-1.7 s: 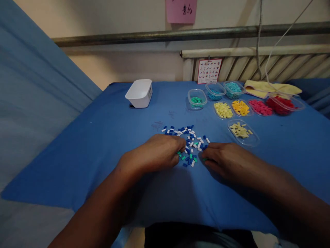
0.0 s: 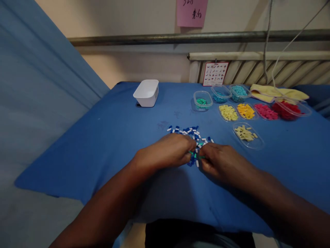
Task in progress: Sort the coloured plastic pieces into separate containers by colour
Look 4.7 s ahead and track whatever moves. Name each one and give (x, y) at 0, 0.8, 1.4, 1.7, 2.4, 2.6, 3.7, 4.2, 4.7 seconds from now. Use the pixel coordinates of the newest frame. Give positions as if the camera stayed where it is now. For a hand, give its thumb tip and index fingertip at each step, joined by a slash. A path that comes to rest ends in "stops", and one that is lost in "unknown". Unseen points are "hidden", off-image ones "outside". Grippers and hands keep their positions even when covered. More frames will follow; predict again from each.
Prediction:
bunch of green plastic pieces: (196, 155) (205, 96) hidden hidden hidden hidden hidden hidden hidden
bunch of green plastic pieces: hidden (180, 146) (180, 146) (180, 146) (187, 146) (188, 147) hidden hidden (186, 120)
left hand: (187, 155)/(189, 158) (205, 96)/(206, 96) (181, 125)/(181, 127) (175, 147)/(179, 147) (184, 147)/(187, 151) (186, 148)/(186, 154) (189, 152)/(186, 158) (185, 154)/(186, 158) (187, 123)/(183, 121)
right hand: (205, 159)/(203, 162) (203, 98)/(204, 98) (211, 128)/(206, 126) (216, 136)/(211, 134) (215, 138)/(209, 136) (214, 138)/(209, 137) (214, 138)/(208, 137) (214, 138)/(208, 137) (213, 136)/(208, 136)

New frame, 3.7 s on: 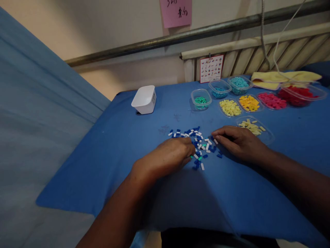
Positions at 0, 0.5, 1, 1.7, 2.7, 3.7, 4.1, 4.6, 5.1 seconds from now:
bunch of green plastic pieces: hidden hidden (184, 124) (203, 96) hidden hidden hidden hidden hidden
left hand: (193, 156)/(190, 162) (188, 158)/(190, 162) (187, 126)/(182, 124) (199, 100)/(201, 100) (198, 160)/(206, 163) (187, 148)/(184, 153) (187, 151)/(185, 155) (182, 165)/(180, 171) (185, 157)/(188, 162)

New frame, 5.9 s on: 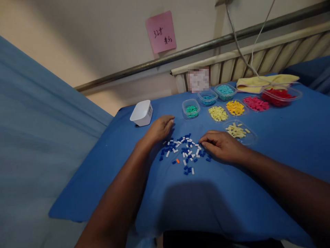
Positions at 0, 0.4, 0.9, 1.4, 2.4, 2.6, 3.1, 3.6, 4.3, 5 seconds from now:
pile of mostly blue and white plastic pieces: (187, 152) (189, 154) (194, 149) (188, 155) (181, 154) (183, 154) (186, 153) stops
left hand: (174, 122)/(176, 118) (187, 143)/(183, 131) (207, 166)/(200, 143) (195, 142)/(194, 131) (175, 142)/(179, 135) (183, 150)/(186, 149) (182, 152)/(185, 151) (176, 145)/(179, 144) (145, 131)/(144, 123) (145, 121)/(144, 117)
right hand: (203, 144)/(199, 146) (203, 144)/(199, 145) (206, 137)/(199, 136) (201, 151)/(196, 153) (195, 164)/(185, 161) (197, 161)/(188, 159) (200, 158)/(194, 159) (202, 151)/(196, 150) (202, 147)/(197, 147) (202, 143)/(198, 144)

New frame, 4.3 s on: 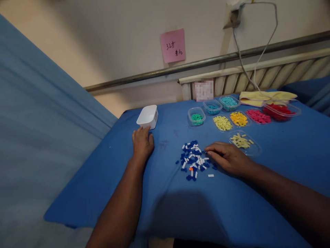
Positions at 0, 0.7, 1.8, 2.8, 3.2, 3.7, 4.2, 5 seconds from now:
white plastic tub: (147, 116) (149, 116) (168, 126) stops
left hand: (152, 135)/(151, 127) (153, 124)/(151, 121) (187, 146)/(192, 143) (192, 153)/(196, 152) (191, 152)/(195, 155) (187, 154)/(193, 153) (183, 153)/(190, 152) (170, 131)/(173, 128)

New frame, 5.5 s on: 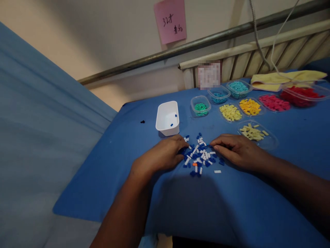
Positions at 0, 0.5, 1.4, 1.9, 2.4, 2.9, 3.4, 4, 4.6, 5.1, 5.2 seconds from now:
left hand: (182, 156)/(192, 150) (184, 155)/(189, 154) (172, 129)/(174, 126) (184, 136)/(185, 135) (190, 165)/(194, 162) (184, 166)/(191, 163) (181, 164)/(191, 158) (188, 153)/(195, 150) (190, 154)/(194, 152) (182, 154)/(186, 152) (181, 153)/(185, 151)

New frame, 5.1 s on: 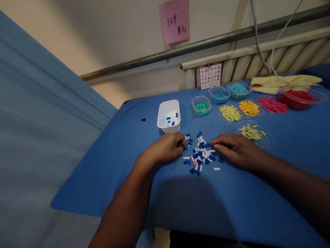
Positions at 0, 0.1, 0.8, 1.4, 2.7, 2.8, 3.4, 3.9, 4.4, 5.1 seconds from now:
white plastic tub: (169, 116) (169, 116) (169, 116) (168, 122) (166, 122) (166, 122) (170, 120) (168, 122) (173, 123) (173, 124)
left hand: (182, 151)/(186, 149) (181, 151)/(185, 149) (185, 140)/(189, 139) (169, 137)/(175, 133) (190, 148)/(195, 149) (190, 148)/(193, 151) (173, 128)/(177, 126) (162, 122)/(163, 115) (160, 121)/(162, 119) (160, 119)/(163, 121)
right hand: (215, 147)/(210, 148) (215, 147)/(210, 148) (215, 146)/(210, 148) (215, 147)/(210, 148) (209, 148)/(204, 150) (211, 148)/(208, 151) (216, 147)/(212, 150) (219, 151)/(215, 153) (219, 146)/(218, 149) (187, 121)/(185, 121)

